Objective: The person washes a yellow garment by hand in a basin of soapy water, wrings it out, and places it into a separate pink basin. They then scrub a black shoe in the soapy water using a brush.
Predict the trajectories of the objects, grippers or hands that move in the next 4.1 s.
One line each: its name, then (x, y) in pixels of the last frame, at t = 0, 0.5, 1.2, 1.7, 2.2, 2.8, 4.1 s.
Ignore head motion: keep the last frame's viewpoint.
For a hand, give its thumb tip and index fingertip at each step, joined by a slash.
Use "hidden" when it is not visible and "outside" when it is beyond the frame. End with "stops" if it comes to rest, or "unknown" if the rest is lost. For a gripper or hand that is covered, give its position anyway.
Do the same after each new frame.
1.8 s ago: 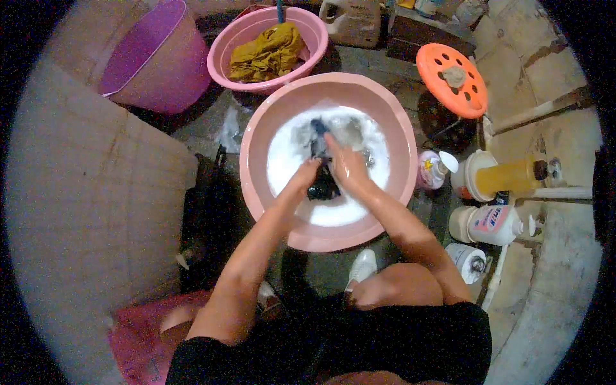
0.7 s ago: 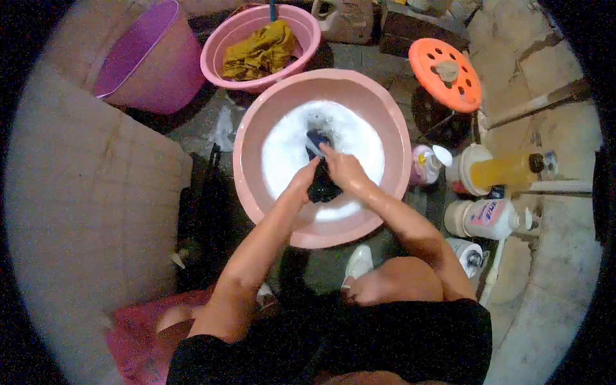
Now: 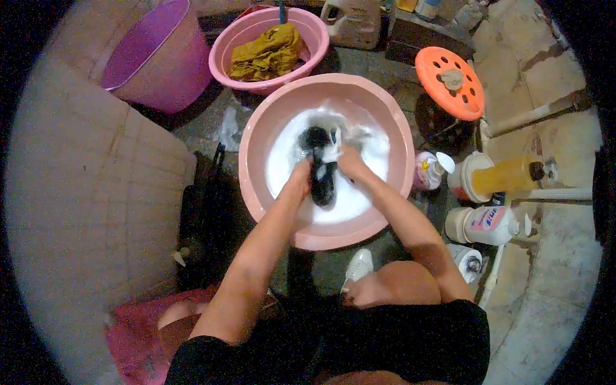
black shoe: (321, 166) (314, 160) (329, 173) (303, 155) (326, 166) (301, 145) (308, 152)
blue scrub brush: (336, 141) (318, 152) (354, 123) (314, 162) (332, 120) (327, 165) (328, 153)
left hand: (312, 160)/(317, 164) (314, 147)/(305, 150) (322, 160)/(318, 164) (305, 143)/(313, 150) (323, 148)/(332, 154) (305, 131)/(316, 136) (301, 131)/(317, 134)
right hand: (341, 152)/(340, 136) (335, 164)/(328, 141) (354, 138)/(349, 119) (328, 174)/(324, 154) (344, 135)/(339, 115) (346, 192)/(338, 170) (344, 164)/(342, 146)

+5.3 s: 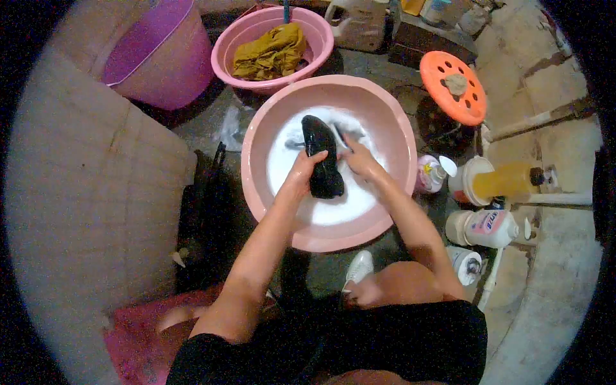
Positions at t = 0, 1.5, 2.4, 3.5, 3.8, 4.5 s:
black shoe: (322, 157) (317, 165) (320, 161) (334, 171) (328, 172) (323, 165)
blue scrub brush: (341, 136) (326, 144) (323, 140) (328, 138) (324, 149) (318, 147)
left hand: (328, 150)/(330, 146) (306, 146)/(320, 149) (314, 143)/(327, 155) (333, 165)/(337, 153) (328, 167)/(333, 156) (302, 141)/(326, 147)
right hand: (340, 150)/(345, 130) (339, 161)/(334, 140) (333, 161)/(331, 137) (340, 147)/(336, 135) (338, 159)/(333, 147) (335, 158)/(331, 144)

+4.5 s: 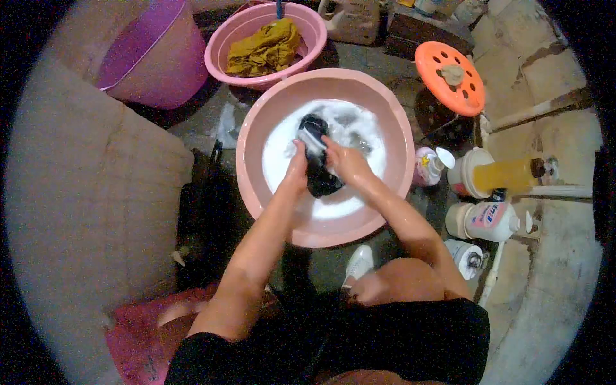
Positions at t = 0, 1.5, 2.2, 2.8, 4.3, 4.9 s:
black shoe: (319, 160) (309, 150) (312, 154) (312, 143) (310, 138) (310, 144)
blue scrub brush: (313, 141) (324, 159) (323, 157) (324, 182) (323, 153) (374, 133)
left hand: (296, 136)/(321, 141) (298, 135)/(318, 139) (302, 137)/(319, 144) (307, 127)/(314, 130) (301, 136)/(325, 141) (297, 139)/(319, 138)
right hand: (330, 152)/(326, 138) (333, 167)/(328, 158) (334, 167)/(325, 162) (338, 177)/(325, 173) (347, 174)/(333, 155) (381, 144)/(378, 131)

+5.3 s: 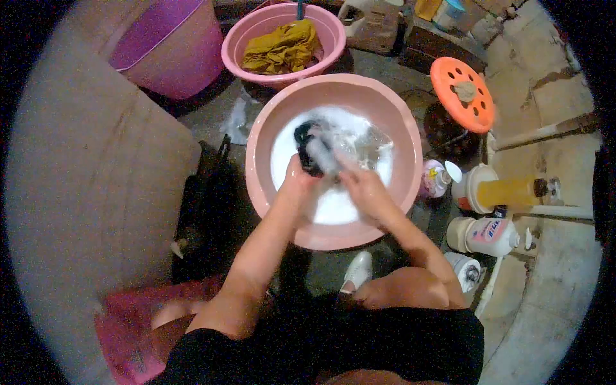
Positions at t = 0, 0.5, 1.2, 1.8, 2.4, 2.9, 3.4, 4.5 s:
black shoe: (309, 148) (325, 158) (339, 170) (338, 147) (324, 159) (313, 153) (322, 145) (322, 144)
blue scrub brush: (325, 153) (339, 142) (341, 127) (344, 135) (346, 143) (335, 126) (352, 132) (363, 128)
left hand: (309, 139)/(317, 135) (320, 149)/(331, 151) (342, 170)/(347, 167) (326, 173)/(325, 145) (317, 186)/(304, 168) (311, 164)/(293, 140) (318, 158)/(302, 142) (320, 157)/(302, 137)
right hand: (344, 173)/(337, 153) (353, 155)/(346, 138) (348, 139)/(346, 129) (360, 145)/(358, 133) (351, 156)/(347, 144) (336, 140)/(337, 123) (357, 143)/(352, 128) (371, 140)/(370, 127)

